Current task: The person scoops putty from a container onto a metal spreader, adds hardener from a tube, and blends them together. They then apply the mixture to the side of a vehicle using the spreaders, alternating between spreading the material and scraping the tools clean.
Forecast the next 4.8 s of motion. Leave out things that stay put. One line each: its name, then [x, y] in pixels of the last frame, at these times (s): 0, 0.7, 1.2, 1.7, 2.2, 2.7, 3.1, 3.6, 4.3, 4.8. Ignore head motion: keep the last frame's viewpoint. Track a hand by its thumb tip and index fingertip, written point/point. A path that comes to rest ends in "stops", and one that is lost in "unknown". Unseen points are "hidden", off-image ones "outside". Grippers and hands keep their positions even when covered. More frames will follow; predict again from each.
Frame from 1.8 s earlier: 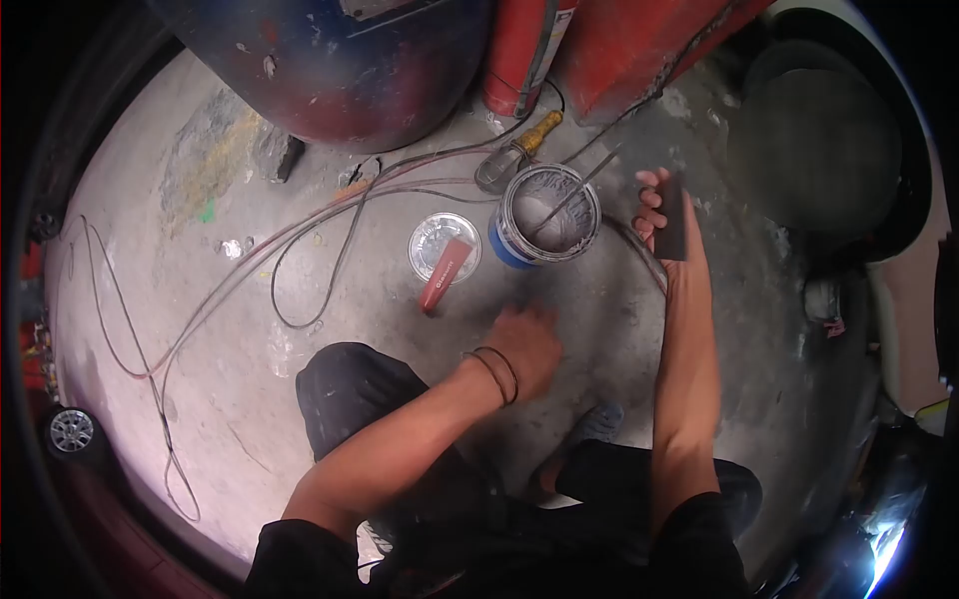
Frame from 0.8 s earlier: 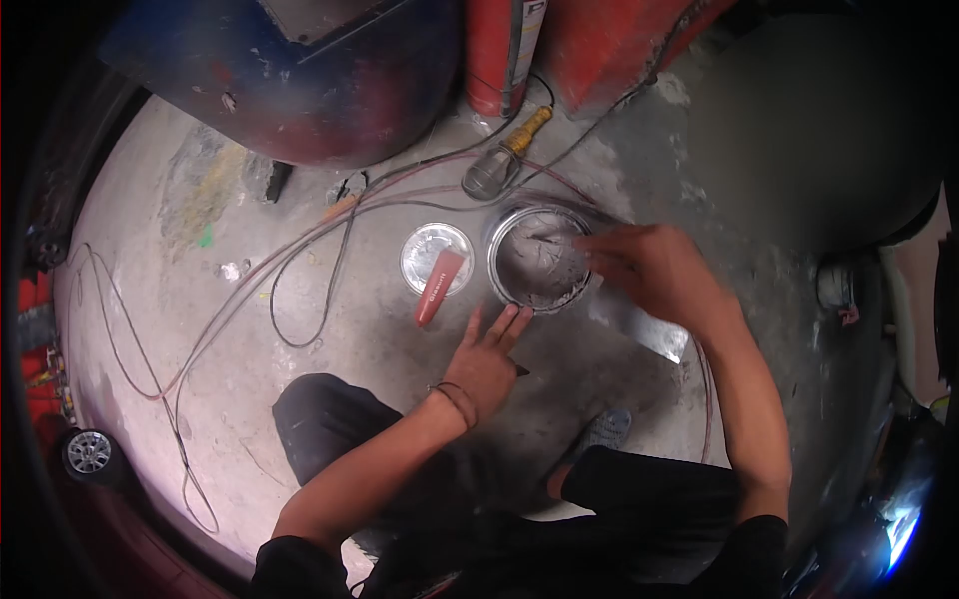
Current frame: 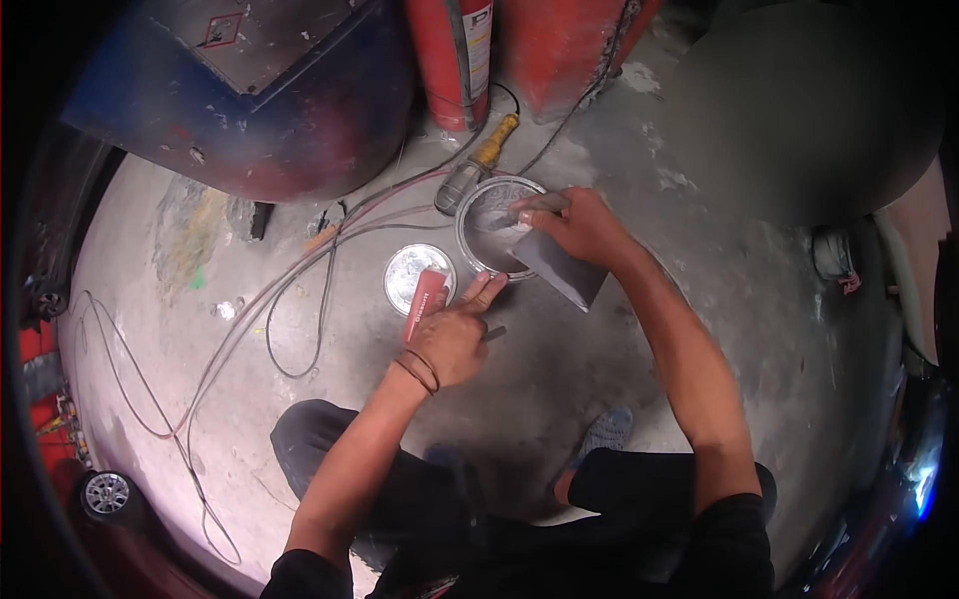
long metal stirring blade: [530, 210] [568, 214] [805, 168] [701, 259] [620, 314] [672, 358] [562, 225] [543, 223] [521, 222] [521, 222]
metal spreader with putty dollop: [491, 334] [423, 211] [462, 174] [508, 203] [496, 199] [494, 211] [350, 208] [455, 302] [674, 342] [622, 275]
plain metal spreader: [562, 270] [678, 284] hidden [831, 530] [659, 517] outside [651, 487] [596, 383] [720, 381] [645, 386]
left hand: [477, 346]/[472, 341] [414, 249]/[416, 237] [461, 178]/[458, 164] [476, 171]/[502, 174] [473, 191]/[490, 184] [465, 199]/[484, 201] [332, 197]/[350, 193] [460, 246]/[472, 312] [688, 313]/[671, 351] [603, 243]/[632, 264]
right hand: [529, 218]/[523, 206] [599, 228]/[565, 210] unknown

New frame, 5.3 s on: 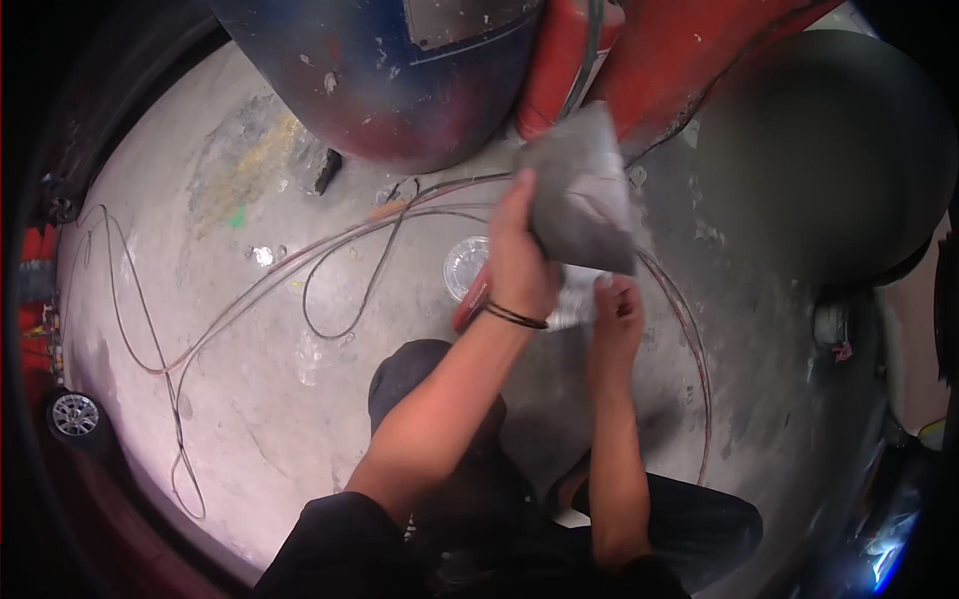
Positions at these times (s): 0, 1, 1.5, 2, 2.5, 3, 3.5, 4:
metal spreader with putty dollop: [578, 192] [444, 180] [575, 206] [576, 237] [582, 233] [594, 226] [610, 228] [621, 292]
plain metal spreader: [572, 298] [486, 181] [609, 222] [612, 244] [621, 249] [634, 246] [650, 252] [654, 320]
red hardener tube: [472, 299] [485, 314] [820, 329] [765, 365] [715, 373] [681, 392] [685, 399] [716, 364]
left hand: [517, 173]/[551, 163] [395, 176]/[425, 147] [542, 184]/[574, 176] [549, 196]/[583, 204] [547, 199]/[588, 213] [559, 199]/[604, 199] [584, 206]/[623, 212] [592, 258]/[614, 266]
right hand: [595, 287]/[603, 277] [465, 328]/[489, 323] [821, 345]/[816, 304] [764, 372]/[757, 342] [731, 373]/[701, 374] [699, 367]/[665, 378] [710, 358]/[673, 378] [732, 339]/[704, 358]

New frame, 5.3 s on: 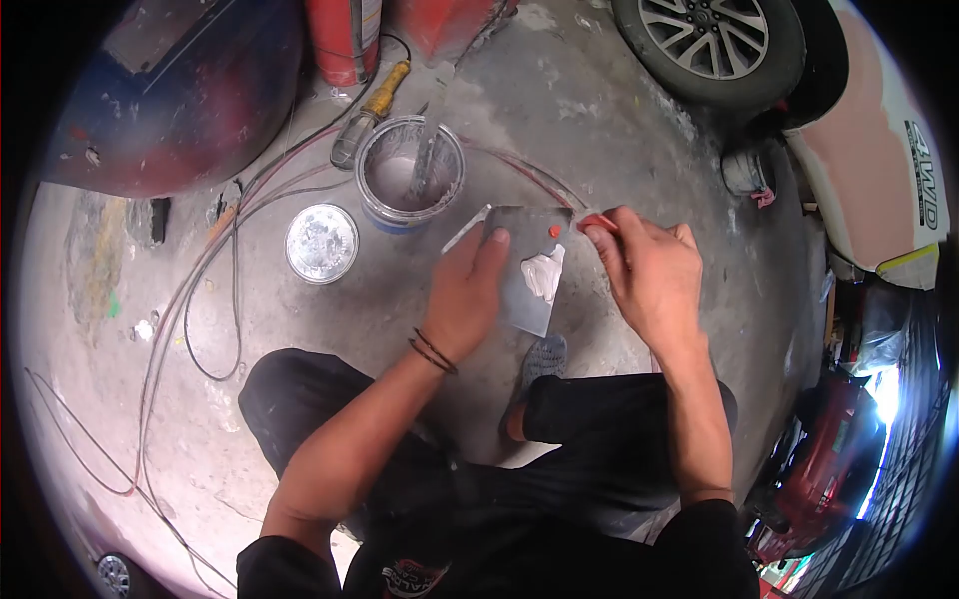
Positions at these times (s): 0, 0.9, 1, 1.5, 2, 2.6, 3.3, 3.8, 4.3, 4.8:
metal spreader with putty dollop: [527, 267] [542, 281] [543, 280] [537, 285] [563, 242] [441, 299] hidden hidden hidden hidden
plain metal spreader: [465, 234] [507, 221] [508, 221] [506, 224] [476, 206] hidden hidden hidden hidden hidden
red hardener tube: [595, 225] [611, 241] [612, 241] [613, 245] [451, 302] hidden hidden hidden hidden hidden
left hand: [502, 235]/[509, 233] [518, 250]/[532, 241] [519, 249]/[532, 240] [515, 248]/[527, 236] [520, 201]/[531, 198] [334, 295]/[378, 254] unknown
right hand: [590, 232]/[608, 229] [601, 243]/[589, 252] [601, 245]/[591, 251] [606, 251]/[622, 255] [455, 292]/[450, 288] unknown

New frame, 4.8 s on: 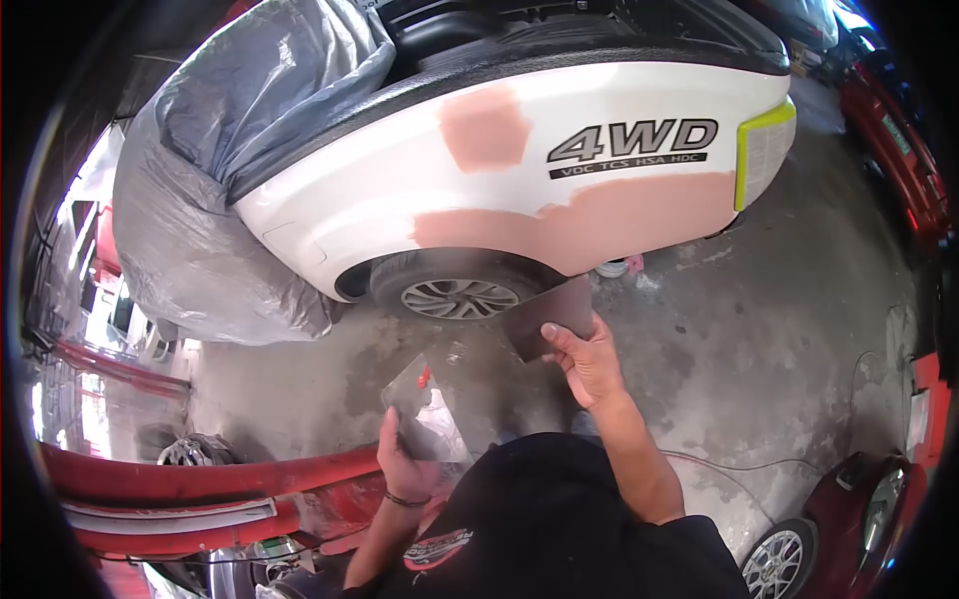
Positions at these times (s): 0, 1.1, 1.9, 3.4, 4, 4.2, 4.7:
metal spreader with putty dollop: [424, 410] [392, 376] [379, 368] [438, 379] [440, 384] [445, 379] [391, 329]
plain metal spreader: [547, 317] [522, 333] [415, 386] [458, 391] [513, 371] [500, 358] [464, 381]
left hand: [382, 409]/[410, 394] [358, 378]/[374, 364] [378, 376]/[372, 348] [423, 372]/[429, 359] [422, 371]/[437, 364] [427, 367]/[438, 355] [373, 327]/[379, 312]
right hand: [547, 331]/[554, 306] [567, 315]/[526, 301] [418, 400]/[397, 379] [457, 420]/[450, 401] [494, 417]/[483, 392] [486, 399]/[478, 375] [459, 422]/[443, 401]

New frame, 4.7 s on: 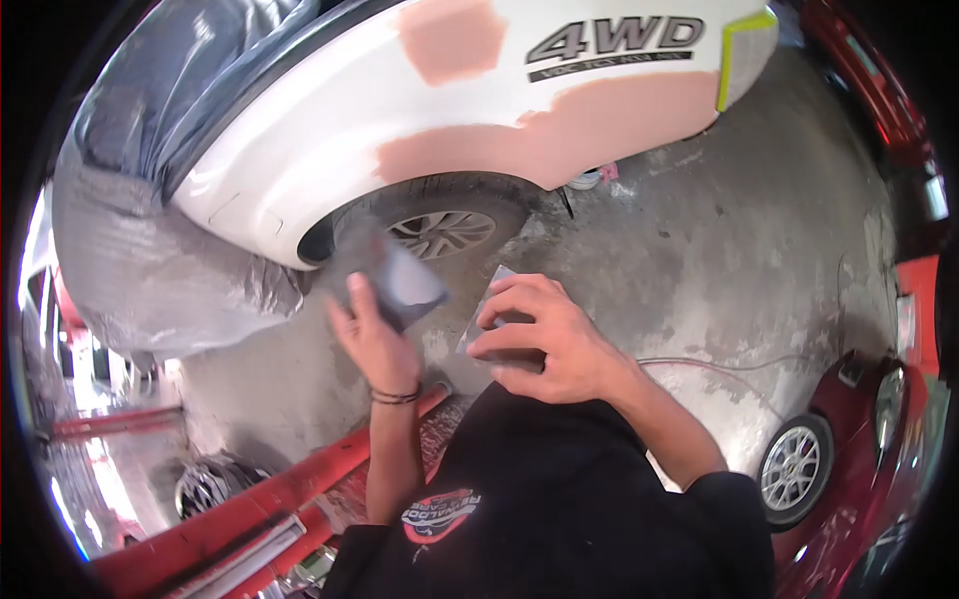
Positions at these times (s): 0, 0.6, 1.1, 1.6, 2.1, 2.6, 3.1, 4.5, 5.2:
metal spreader with putty dollop: [387, 276] [449, 327] [429, 307] [469, 313] [427, 268] [426, 310] [470, 333] [430, 252] [423, 268]
plain metal spreader: [499, 319] [491, 310] [461, 333] [506, 292] [511, 317] [491, 317] [512, 268] [530, 272] [525, 303]
left hand: [363, 278]/[366, 259] [429, 314]/[432, 298] [416, 311]/[422, 295] [458, 306]/[458, 288] [410, 267]/[409, 255] [420, 303]/[442, 301] [453, 316]/[472, 320] [402, 259]/[396, 240] [400, 270]/[396, 254]
right hand: [502, 372]/[479, 351] [499, 355]/[484, 335] [481, 368]/[458, 348] [505, 331]/[489, 311] [511, 360]/[491, 339] [502, 363]/[480, 335] [496, 296]/[492, 270] [537, 248]/[527, 250] [536, 304]/[522, 281]

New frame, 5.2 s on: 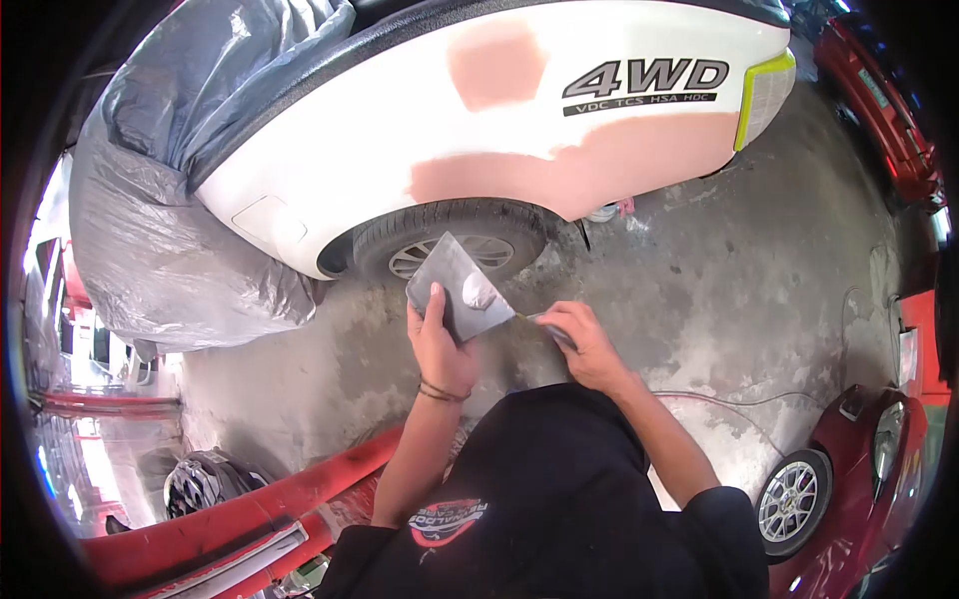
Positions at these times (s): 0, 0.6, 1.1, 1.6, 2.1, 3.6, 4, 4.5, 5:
metal spreader with putty dollop: [458, 289] [467, 353] [370, 318] [446, 304] [435, 269] [329, 216] [394, 262] [397, 261] [389, 262]
plain metal spreader: [551, 329] [496, 314] [446, 370] [518, 277] [455, 262] [385, 263] [448, 254] [412, 267] [440, 251]
left hand: [436, 289]/[432, 273] [448, 338]/[456, 319] [360, 322]/[358, 305] [431, 294]/[436, 283] [425, 255]/[427, 243] [323, 220]/[322, 206] [383, 252]/[391, 241] [389, 254]/[391, 240] [380, 257]/[386, 243]
right hand: [562, 331]/[551, 309] [495, 357]/[478, 329] [458, 406]/[433, 383] [528, 309]/[509, 289] [461, 286]/[451, 269] [387, 297]/[367, 280] [449, 287]/[435, 266] [412, 296]/[402, 282] [438, 283]/[425, 267]

